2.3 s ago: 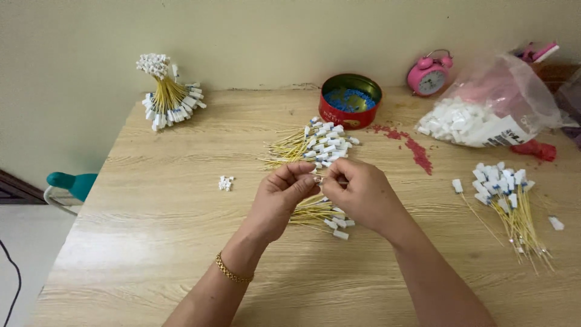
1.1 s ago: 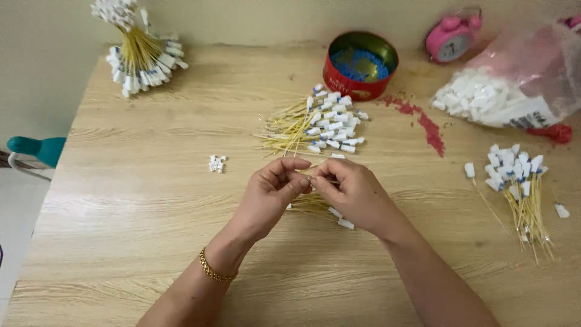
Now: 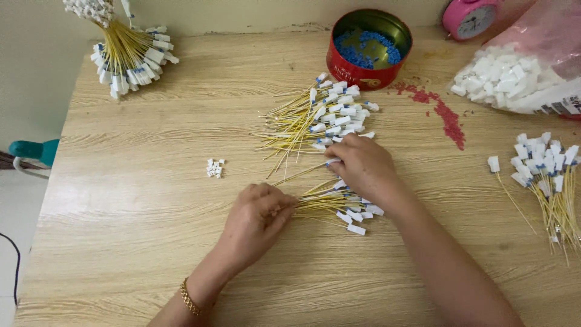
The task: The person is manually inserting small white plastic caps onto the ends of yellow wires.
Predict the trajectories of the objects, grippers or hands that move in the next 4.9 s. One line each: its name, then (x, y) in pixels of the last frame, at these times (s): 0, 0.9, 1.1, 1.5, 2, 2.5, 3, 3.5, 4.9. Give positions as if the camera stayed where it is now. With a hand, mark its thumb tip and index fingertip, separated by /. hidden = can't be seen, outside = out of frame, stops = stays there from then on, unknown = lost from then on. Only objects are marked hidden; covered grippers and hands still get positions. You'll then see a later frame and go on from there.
yellow wire with white connector: (307, 172) (335, 163) (335, 165) (336, 163) (339, 164) (341, 167) stops
left hand: (291, 210)/(294, 202) (297, 171)/(298, 175) (303, 170)/(305, 174) (292, 159)/(303, 161) (297, 163)/(304, 159) (267, 159)/(262, 147) (218, 160)/(213, 163) (247, 161)/(245, 156) (307, 172)/(310, 165)
right hand: (329, 167)/(331, 157) (374, 154)/(376, 138) (313, 173)/(315, 166) (318, 163)/(322, 166) (316, 164)/(317, 166) (319, 169)/(319, 169) (321, 167)/(321, 170) (321, 167)/(321, 173) (322, 172)/(326, 175)

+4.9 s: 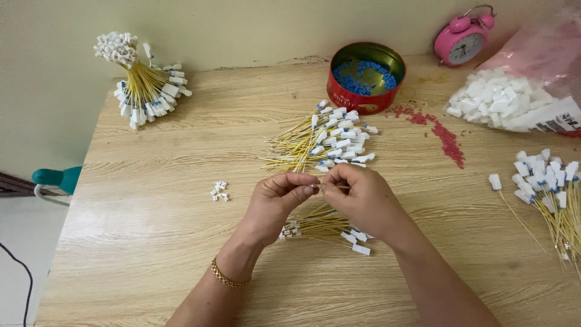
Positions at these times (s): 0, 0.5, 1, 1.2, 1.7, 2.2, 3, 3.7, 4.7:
yellow wire with white connector: (343, 187) (338, 189) (326, 214) (321, 210) hidden hidden hidden hidden hidden
yellow wire with white connector: hidden hidden hidden hidden (298, 147) (318, 142) (333, 162) (337, 176) (342, 180)
small white plastic cap: (313, 186) (317, 189) (298, 219) hidden hidden hidden hidden hidden hidden
left hand: (309, 189)/(312, 182) (312, 190)/(317, 186) (289, 225)/(295, 214) (287, 215)/(291, 207) (316, 162)/(307, 134) (265, 146)/(246, 125) (288, 171)/(291, 178) (291, 171)/(306, 174) (302, 178)/(307, 177)
right hand: (324, 189)/(328, 191) (321, 188)/(322, 191) (320, 153)/(318, 146) (314, 155)/(311, 146) (323, 148)/(321, 138) (348, 146)/(351, 136) (372, 165)/(373, 154) (318, 177)/(319, 178) (319, 179)/(318, 185)

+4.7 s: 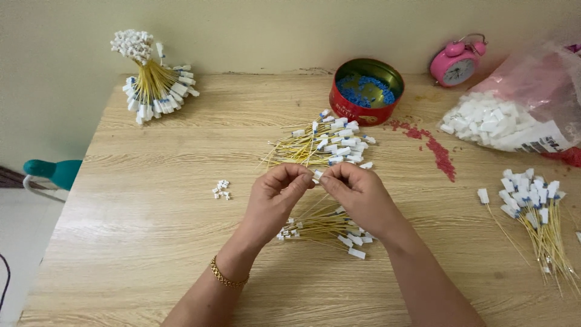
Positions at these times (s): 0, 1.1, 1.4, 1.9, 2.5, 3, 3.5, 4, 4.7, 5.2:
yellow wire with white connector: (345, 182) (324, 194) (328, 193) (338, 187) (341, 186) (340, 188) (338, 188) (335, 190) hidden hidden
yellow wire with white connector: hidden hidden hidden hidden hidden hidden hidden hidden (316, 187) (341, 186)
left hand: (308, 177)/(312, 177) (230, 191)/(221, 194) (254, 190)/(246, 195) (297, 178)/(304, 175) (302, 183)/(309, 178) (303, 185)/(308, 180) (308, 188)/(313, 184) (304, 189)/(310, 186) (309, 204)/(307, 188) (339, 193)/(337, 187)
right hand: (324, 179)/(322, 185) (306, 195)/(309, 201) (308, 193)/(312, 200) (321, 187)/(322, 193) (324, 185)/(324, 191) (323, 187)/(326, 192) (320, 186)/(321, 192) (315, 189)/(316, 194) (345, 181)/(343, 174) (369, 186)/(365, 178)

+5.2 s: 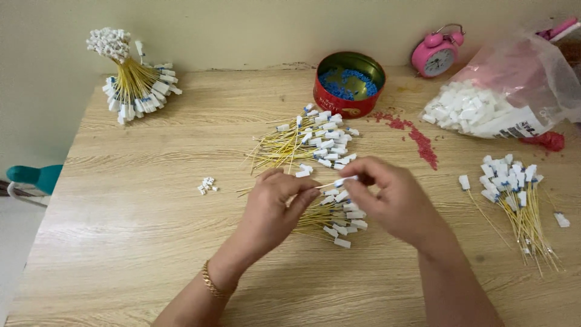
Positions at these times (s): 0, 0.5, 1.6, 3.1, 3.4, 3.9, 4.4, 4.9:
yellow wire with white connector: (320, 187) (321, 188) (332, 187) (326, 187) stops
left hand: (318, 193)/(317, 188) (298, 191)/(302, 194) (294, 187)/(297, 186) (292, 189)/(295, 183) (293, 188)/(298, 184) (292, 184)/(299, 185) (287, 183)/(295, 177) (292, 185)/(297, 177)
right hand: (347, 186)/(344, 178) (308, 188)/(305, 180) (312, 189)/(311, 183) (307, 184)/(307, 188) (307, 184)/(307, 190) (306, 184)/(307, 189) (308, 183)/(309, 189) (308, 187)/(312, 193)

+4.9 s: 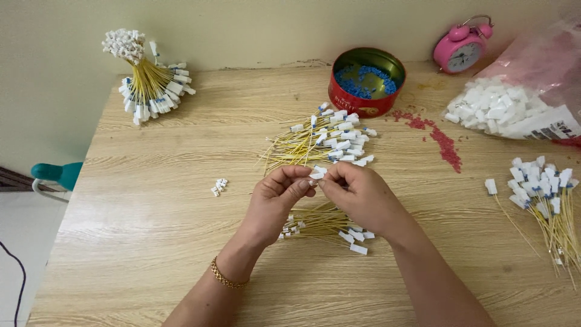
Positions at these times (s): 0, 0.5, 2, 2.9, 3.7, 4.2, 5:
yellow wire with white connector: hidden hidden hidden (293, 175) (324, 162) (328, 171) (330, 172)
left hand: (306, 181)/(311, 173) (308, 185)/(313, 180) (306, 188)/(311, 185) (290, 178)/(290, 165) (303, 178)/(304, 184) (300, 177)/(302, 174) (298, 172)/(301, 173)
right hand: (323, 183)/(326, 189) (323, 184)/(330, 187) (318, 186)/(320, 192) (317, 179)/(319, 172) (348, 172)/(347, 159) (315, 176)/(315, 176) (314, 176)/(313, 175)

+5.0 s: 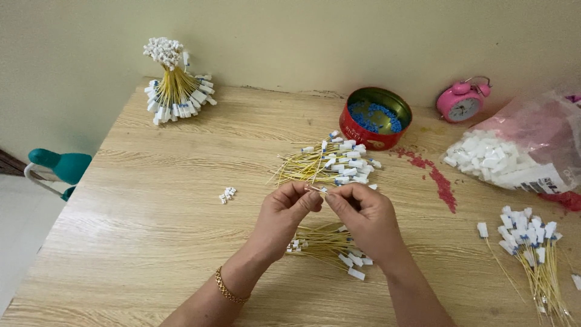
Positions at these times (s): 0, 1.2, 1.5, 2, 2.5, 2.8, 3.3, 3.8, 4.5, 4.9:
yellow wire with white connector: (345, 197) (347, 201) (347, 203) (341, 212) (347, 212) (350, 212) (355, 212) stops
left hand: (315, 194)/(317, 195) (313, 194)/(320, 195) (311, 194)/(317, 196) (295, 207)/(294, 198) (228, 200)/(219, 199) (238, 202)/(236, 200) (316, 203)/(324, 197) stops
right hand: (330, 199)/(328, 198) (331, 199)/(330, 201) (328, 204)/(327, 204) (323, 212)/(323, 212) (328, 210)/(327, 210) (328, 209)/(329, 213) (336, 212)/(336, 214) stops

